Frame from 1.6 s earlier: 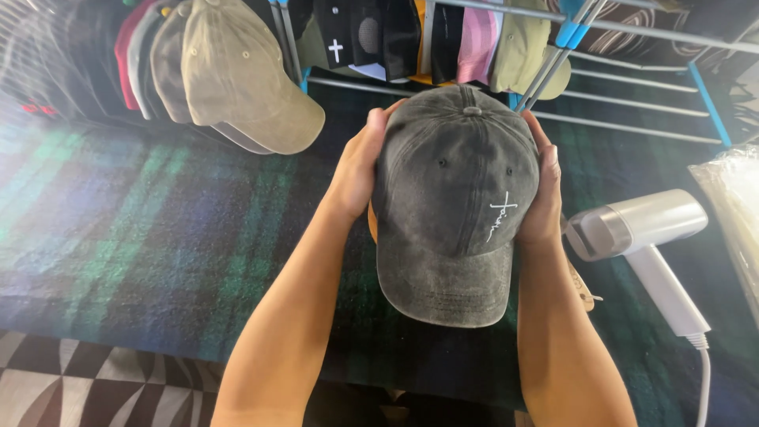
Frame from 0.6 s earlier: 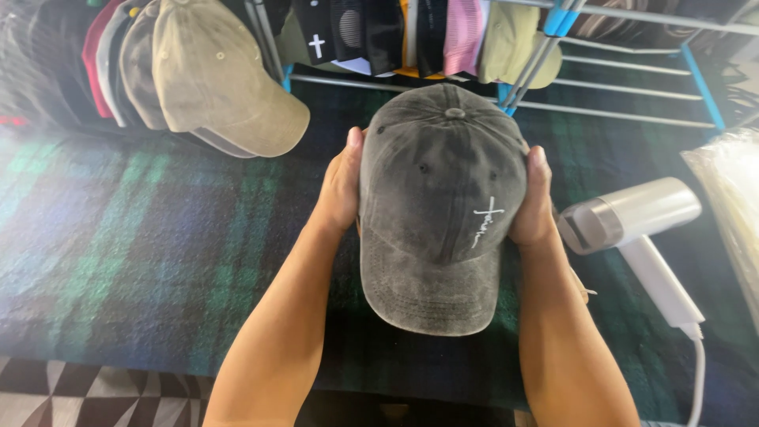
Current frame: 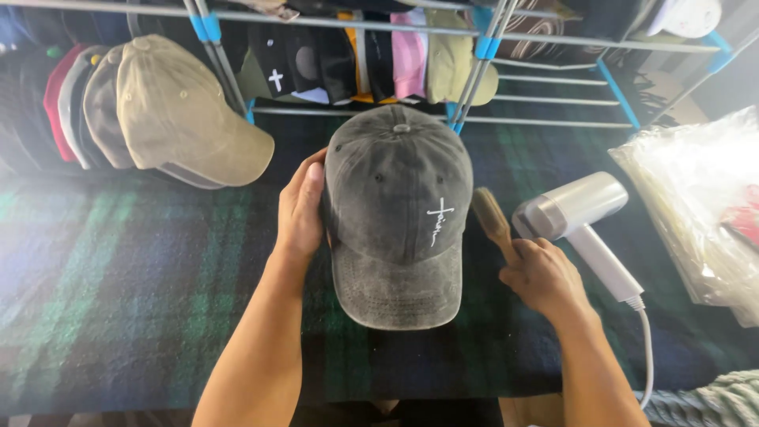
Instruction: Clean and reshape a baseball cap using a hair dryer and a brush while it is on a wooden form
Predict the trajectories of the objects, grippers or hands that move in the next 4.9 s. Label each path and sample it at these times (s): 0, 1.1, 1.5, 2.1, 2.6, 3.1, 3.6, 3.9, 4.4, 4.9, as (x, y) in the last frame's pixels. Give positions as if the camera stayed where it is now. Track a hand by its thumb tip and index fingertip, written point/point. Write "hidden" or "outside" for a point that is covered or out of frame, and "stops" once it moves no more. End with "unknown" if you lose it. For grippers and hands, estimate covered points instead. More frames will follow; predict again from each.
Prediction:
wooden bristle brush: (498, 230) (532, 193) (475, 246) (471, 149) (484, 153) (490, 136) (481, 134) (497, 154) (477, 208) (356, 352)
left hand: (316, 164)/(334, 143) (315, 170)/(335, 146) (316, 170)/(333, 150) (319, 195)/(320, 161) (320, 201)/(321, 167) (317, 194)/(322, 162) (319, 194)/(325, 162) (317, 192)/(322, 163) (317, 193)/(321, 165) (321, 283)/(346, 275)
right hand: (504, 278)/(514, 246) (517, 246)/(541, 209) (467, 296)/(490, 256) (484, 188)/(482, 160) (497, 195)/(498, 172) (504, 190)/(506, 163) (506, 172)/(501, 149) (515, 189)/(512, 160) (488, 252)/(493, 224) (423, 356)/(396, 336)

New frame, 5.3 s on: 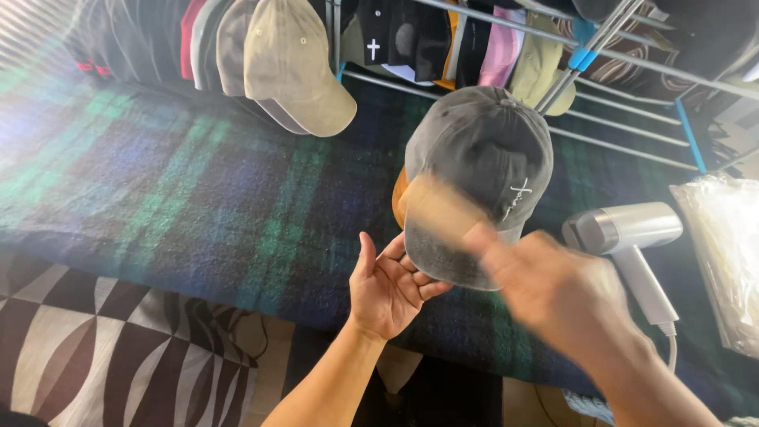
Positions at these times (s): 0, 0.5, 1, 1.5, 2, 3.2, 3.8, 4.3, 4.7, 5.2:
wooden bristle brush: (454, 221) (387, 223) (496, 103) (454, 161) (425, 173) (384, 184) (467, 292) (469, 291) (374, 193) (457, 111)
left hand: (362, 235)/(423, 227) (417, 268)/(411, 246) (467, 139)/(464, 83) (439, 201)/(421, 149) (414, 207)/(398, 163) (378, 196)/(369, 177) (444, 314)/(468, 275) (444, 310)/(459, 271) (374, 210)/(357, 187) (434, 145)/(436, 107)
right hand: (509, 271)/(481, 234) (425, 301)/(426, 270) (557, 121)/(536, 103) (569, 137)/(547, 113) (564, 147)/(542, 125) (556, 99)/(516, 92) (551, 101)/(512, 97) (547, 105)/(515, 101) (545, 104)/(510, 98) (547, 108)/(518, 97)

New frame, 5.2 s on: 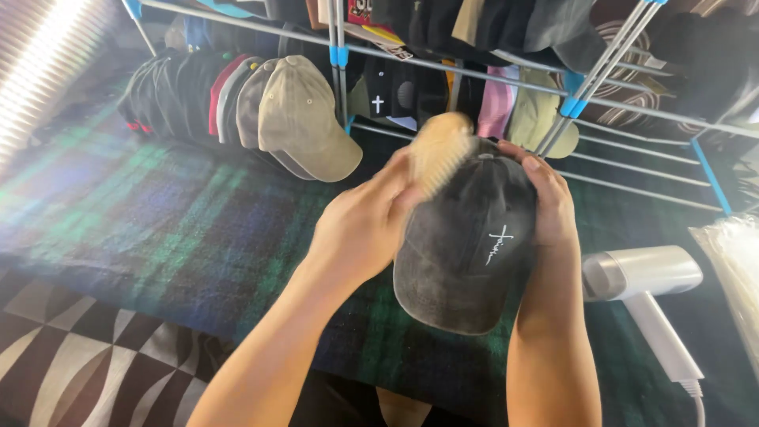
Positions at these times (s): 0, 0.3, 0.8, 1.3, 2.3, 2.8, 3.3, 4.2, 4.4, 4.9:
wooden bristle brush: (433, 163) (421, 145) (451, 154) (398, 192) (406, 177) (324, 235) (478, 250) (408, 347) (436, 303) (461, 339)
left hand: (411, 193)/(414, 159) (396, 160)/(402, 160) (436, 163)/(435, 141) (390, 221)/(381, 191) (391, 210)/(380, 171) (325, 259)/(323, 251) (371, 300)/(366, 279) (335, 284)/(414, 268) (377, 282)/(425, 283) (396, 288)/(446, 299)
right hand: (524, 158)/(500, 147) (531, 170)/(510, 150) (536, 172)/(516, 151) (534, 172)/(513, 150) (533, 169)/(512, 149) (578, 175)/(569, 186) (514, 317)/(518, 276) (446, 388)/(427, 342) (467, 355)/(464, 315) (484, 392)/(491, 352)

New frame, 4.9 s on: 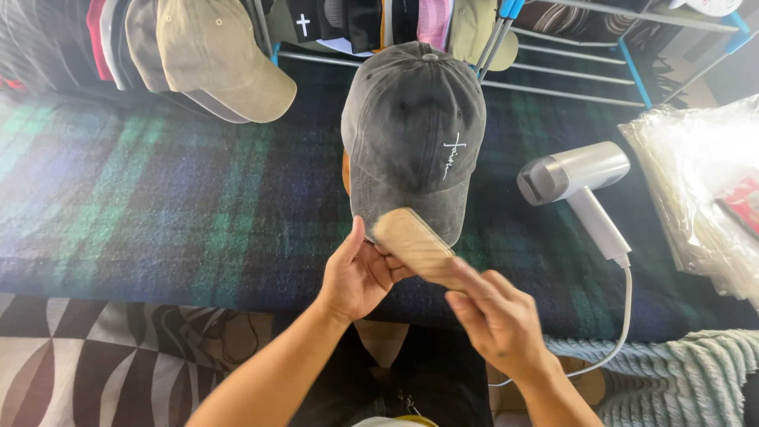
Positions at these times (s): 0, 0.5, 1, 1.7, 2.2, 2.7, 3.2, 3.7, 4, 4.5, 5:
wooden bristle brush: (427, 254) (445, 246) (401, 234) (521, 145) (469, 99) (497, 104) (495, 161) (507, 117) (490, 161) (521, 131) (480, 64)
left hand: (357, 218)/(408, 221) (364, 225)/(406, 221) (371, 233)/(401, 225) (370, 228)/(403, 231) (367, 228)/(398, 227) (364, 229)/(395, 222) (365, 229)/(395, 227) (367, 228)/(399, 230) (367, 228)/(397, 232) stops
right hand: (454, 297)/(456, 260) (471, 291)/(475, 261) (440, 263)/(437, 240) (524, 188)/(531, 164) (502, 153)/(499, 119) (510, 155)/(515, 125) (502, 191)/(499, 170) (530, 141)/(523, 127) (499, 185)/(496, 170) (523, 188)/(535, 155) (517, 90)/(502, 76)

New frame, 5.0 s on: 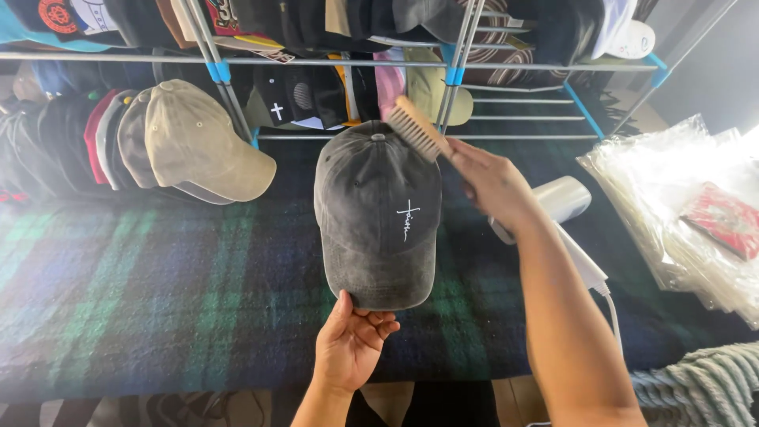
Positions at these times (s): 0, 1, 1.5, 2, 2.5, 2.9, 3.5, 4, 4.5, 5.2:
wooden bristle brush: (425, 134) (462, 154) (456, 203) (386, 259) (372, 314) (330, 306) (503, 257) (422, 273) (379, 246) (461, 168)
left hand: (343, 293)/(370, 298) (341, 293)/(369, 298) (343, 292)/(370, 301) (347, 293)/(369, 308) (303, 297)/(367, 286) (292, 309)/(355, 285) (340, 296)/(371, 283) (350, 295)/(374, 287) (356, 297)/(370, 306) (353, 295)/(371, 299)
right hand: (459, 153)/(447, 141) (485, 179)/(479, 164) (466, 232)/(467, 212) (428, 284)/(416, 265) (421, 329)/(399, 304) (375, 335)/(350, 301) (515, 300)/(524, 274) (455, 306)/(452, 286) (423, 270)/(410, 248) (479, 185)/(476, 179)

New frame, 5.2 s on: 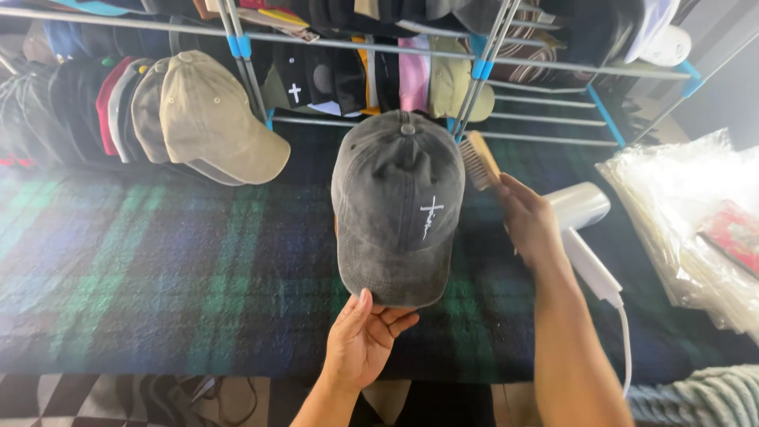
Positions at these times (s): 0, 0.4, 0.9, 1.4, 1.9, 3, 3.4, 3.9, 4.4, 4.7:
wooden bristle brush: (483, 167) (504, 134) (514, 171) (469, 167) (384, 264) (410, 248) (376, 210) (368, 143) (331, 172) (319, 201)
left hand: (365, 291)/(383, 296) (366, 293)/(384, 294) (366, 293)/(384, 295) (368, 293)/(386, 296) (428, 304)/(428, 276) (400, 279)/(378, 278) (368, 252)/(349, 215) (351, 169)/(342, 143) (325, 207)/(312, 179) (312, 237)/(298, 209)
right hand: (501, 186)/(497, 179) (530, 166)/(528, 148) (526, 225)/(535, 192) (488, 223)/(494, 189) (420, 320)/(424, 291) (443, 139)/(429, 127) (423, 135)/(408, 125) (441, 126)/(413, 113) (437, 127)/(414, 116) (432, 126)/(411, 115)

